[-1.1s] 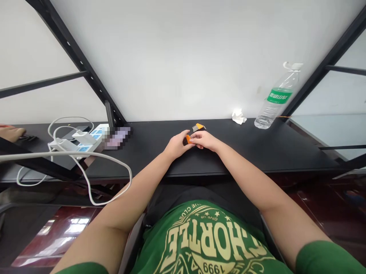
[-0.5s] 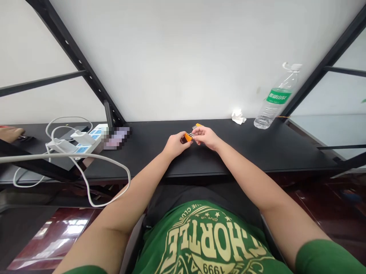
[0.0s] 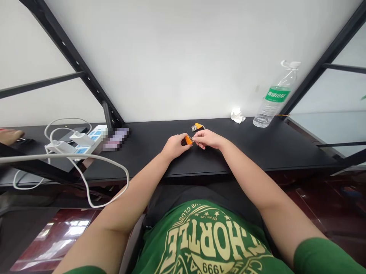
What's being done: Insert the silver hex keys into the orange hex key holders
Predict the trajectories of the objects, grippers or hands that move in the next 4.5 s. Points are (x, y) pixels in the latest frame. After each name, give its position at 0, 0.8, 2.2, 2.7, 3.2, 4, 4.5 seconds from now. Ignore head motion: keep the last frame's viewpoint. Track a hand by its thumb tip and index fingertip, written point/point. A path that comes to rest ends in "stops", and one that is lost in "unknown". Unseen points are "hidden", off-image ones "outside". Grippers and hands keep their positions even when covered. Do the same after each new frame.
long silver hex key: (194, 142) (198, 133) (198, 142) stops
right hand: (191, 140)/(196, 142) (200, 127)/(206, 133) (196, 136)/(195, 136) (190, 140)/(196, 143) (193, 131)/(198, 136) (201, 131)/(202, 135) (203, 130)/(205, 133)

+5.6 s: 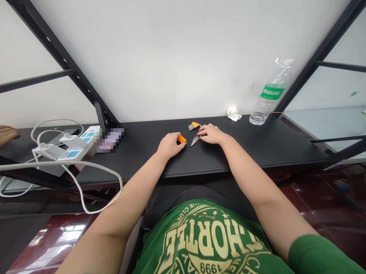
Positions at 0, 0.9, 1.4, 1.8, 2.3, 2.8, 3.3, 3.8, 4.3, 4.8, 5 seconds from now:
long silver hex key: (195, 142) (195, 142) (195, 140) (195, 142) (191, 136) (191, 136) (188, 139) (187, 140) stops
left hand: (185, 143)/(182, 141) (184, 142)/(182, 139) (183, 143)/(184, 133) stops
right hand: (203, 138)/(197, 136) (203, 139)/(198, 136) (202, 138)/(199, 138) (203, 143)/(202, 142) (198, 134)/(197, 137) (195, 134)/(195, 136) (184, 138)/(188, 138) (187, 140)/(188, 137) (202, 139)/(201, 140) (198, 138)/(197, 138) (195, 135)/(195, 136)

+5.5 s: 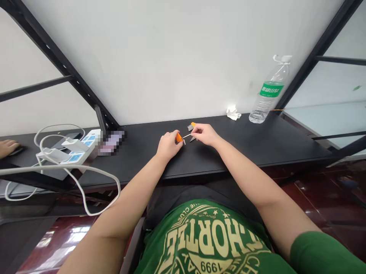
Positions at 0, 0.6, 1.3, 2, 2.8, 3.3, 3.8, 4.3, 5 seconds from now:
right hand: (192, 135)/(194, 136) (189, 134)/(194, 134) (189, 134)/(193, 133) (188, 132)/(193, 133) (185, 139)/(187, 140) (196, 135)/(194, 137) (197, 137)/(197, 140) (197, 142)/(196, 142) (192, 140)/(192, 142)

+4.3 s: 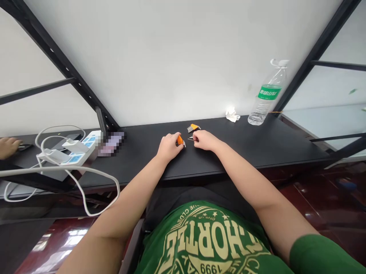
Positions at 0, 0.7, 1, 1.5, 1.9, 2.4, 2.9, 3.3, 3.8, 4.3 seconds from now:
silver hex key: (191, 139) (188, 140) (186, 140) (184, 142) (184, 141) hidden hidden hidden hidden hidden
short silver hex key: hidden hidden hidden hidden (194, 137) (188, 140) stops
right hand: (197, 144)/(196, 143) (192, 141)/(192, 143) (184, 141)/(189, 141) (190, 136)/(193, 139) (202, 146)/(203, 145) (192, 145)/(191, 145) (191, 142)/(195, 147) (183, 141)/(189, 140) (188, 140)/(187, 140) (189, 145)/(191, 144)

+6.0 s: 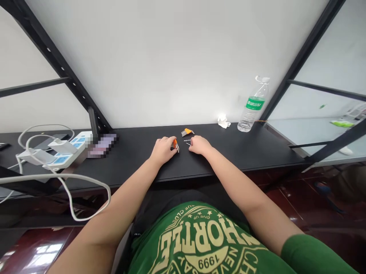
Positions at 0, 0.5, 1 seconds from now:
thin silver hex key: (188, 142) (180, 142) (180, 144)
right hand: (191, 148)/(192, 146) (185, 148)/(184, 147) (183, 148)/(183, 147)

